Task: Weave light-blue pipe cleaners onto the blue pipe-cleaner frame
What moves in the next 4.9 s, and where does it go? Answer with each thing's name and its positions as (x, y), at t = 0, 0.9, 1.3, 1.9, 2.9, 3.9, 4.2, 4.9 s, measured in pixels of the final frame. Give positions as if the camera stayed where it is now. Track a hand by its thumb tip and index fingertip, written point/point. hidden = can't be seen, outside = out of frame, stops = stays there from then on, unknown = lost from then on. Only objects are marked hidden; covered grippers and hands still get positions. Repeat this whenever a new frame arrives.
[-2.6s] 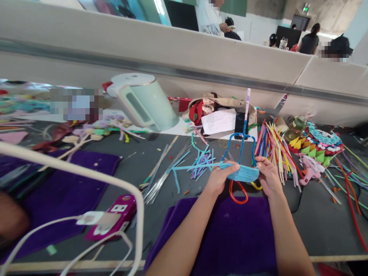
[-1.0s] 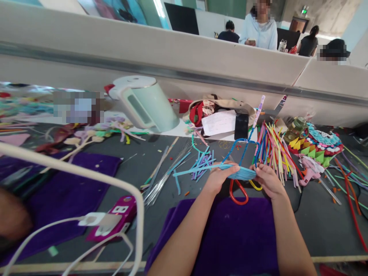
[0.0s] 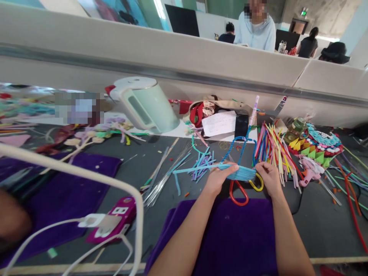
blue pipe-cleaner frame with light-blue weaving: (242, 163) (242, 166) (239, 160) (242, 164) (240, 161) (236, 157) (238, 159) (243, 131)
left hand: (238, 167)/(236, 167) (239, 170)/(236, 170) (238, 165)/(236, 166) (240, 170)/(238, 170) (237, 162)/(238, 164) (235, 162)/(234, 164) (235, 162)/(234, 165) (230, 133)/(232, 137)
right hand: (257, 166)/(255, 170) (255, 169)/(256, 174) (256, 165)/(254, 166) (257, 170)/(256, 172) (253, 163)/(254, 168) (246, 168)/(247, 157) (254, 162)/(253, 163) (255, 128)/(252, 130)

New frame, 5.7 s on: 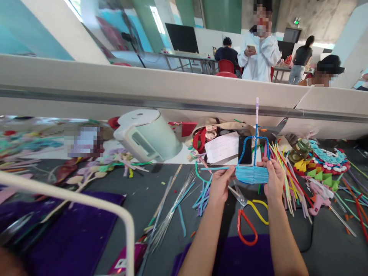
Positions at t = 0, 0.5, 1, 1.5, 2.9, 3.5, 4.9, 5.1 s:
blue pipe-cleaner frame with light-blue weaving: (253, 163) (249, 163) (249, 163) (248, 164) (253, 166) (263, 174) stops
left hand: (235, 167)/(236, 167) (235, 167)/(231, 169) (236, 166)/(235, 167) (237, 167)/(234, 166) (243, 171)/(240, 171) (253, 181)/(249, 179) (252, 179)/(250, 178) (250, 177)/(246, 176)
right hand: (269, 161)/(266, 160) (264, 162)/(268, 156) (252, 166)/(250, 167) (252, 168)/(250, 169) (258, 170)/(256, 171) (267, 177)/(266, 178) stops

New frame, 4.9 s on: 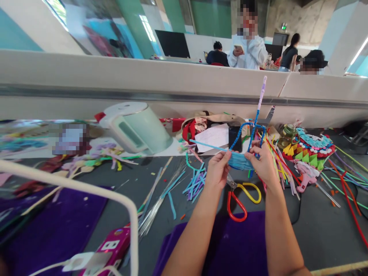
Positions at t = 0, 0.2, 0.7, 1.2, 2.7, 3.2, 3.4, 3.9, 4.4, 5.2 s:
blue pipe-cleaner frame with light-blue weaving: (244, 150) (243, 149) (242, 149) (241, 149) (235, 150) (233, 151) (237, 150) (243, 150) (240, 150) (240, 159)
left hand: (233, 153)/(232, 154) (231, 151)/(228, 153) (228, 152)/(224, 155) (228, 152)/(221, 153) (226, 155)/(223, 151) (228, 154)/(220, 149) (229, 154)/(223, 150) (235, 157)/(228, 150) (236, 156)/(229, 151) (239, 160)/(239, 158)
right hand: (246, 154)/(247, 156) (246, 153)/(246, 156) (244, 153)/(245, 156) (243, 154)/(243, 156) (239, 156)/(237, 157) (238, 156)/(237, 156) (242, 154)/(240, 155) (247, 152)/(247, 153) (239, 152)/(238, 152) (240, 155)/(237, 156)

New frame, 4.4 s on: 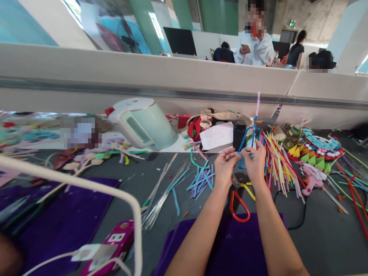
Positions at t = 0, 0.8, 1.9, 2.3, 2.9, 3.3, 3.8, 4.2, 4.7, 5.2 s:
blue pipe-cleaner frame with light-blue weaving: (246, 150) (246, 159) (241, 148) (241, 149) (242, 164) (245, 171) (246, 171) (244, 168) (244, 169) (247, 166)
left hand: (241, 155)/(234, 150) (244, 160)/(244, 157) (229, 152)/(226, 152) (230, 151)/(230, 154) (232, 165)/(231, 164) (234, 168)/(234, 165) (236, 170)/(237, 170) (231, 167)/(230, 166) (231, 167)/(231, 166) (234, 169)/(233, 169)
right hand: (244, 151)/(244, 151) (246, 154)/(243, 155) (257, 146)/(252, 148) (259, 148)/(252, 151) (258, 162)/(254, 161) (255, 163)/(254, 165) (257, 162)/(254, 163) (255, 162)/(253, 162) (257, 162)/(254, 161) (262, 159)/(257, 159)

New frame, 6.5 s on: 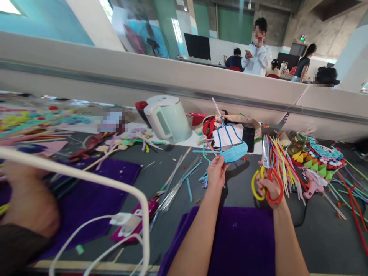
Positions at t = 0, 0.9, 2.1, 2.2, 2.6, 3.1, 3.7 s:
blue pipe-cleaner frame with light-blue weaving: (232, 144) (244, 147) (250, 152) (248, 152) (242, 149) (231, 143) (253, 154)
scissors with red and yellow handles: (267, 172) (244, 184) (244, 181) (244, 180) (249, 178) (255, 178) (244, 184)
left hand: (224, 157)/(222, 157) (235, 163)/(233, 160) (241, 167)/(239, 164) (240, 167)/(238, 164) (236, 163)/(233, 160) (223, 157)/(220, 155) (239, 162)/(238, 159)
right hand: (260, 180)/(261, 166) (241, 181)/(235, 184) unknown

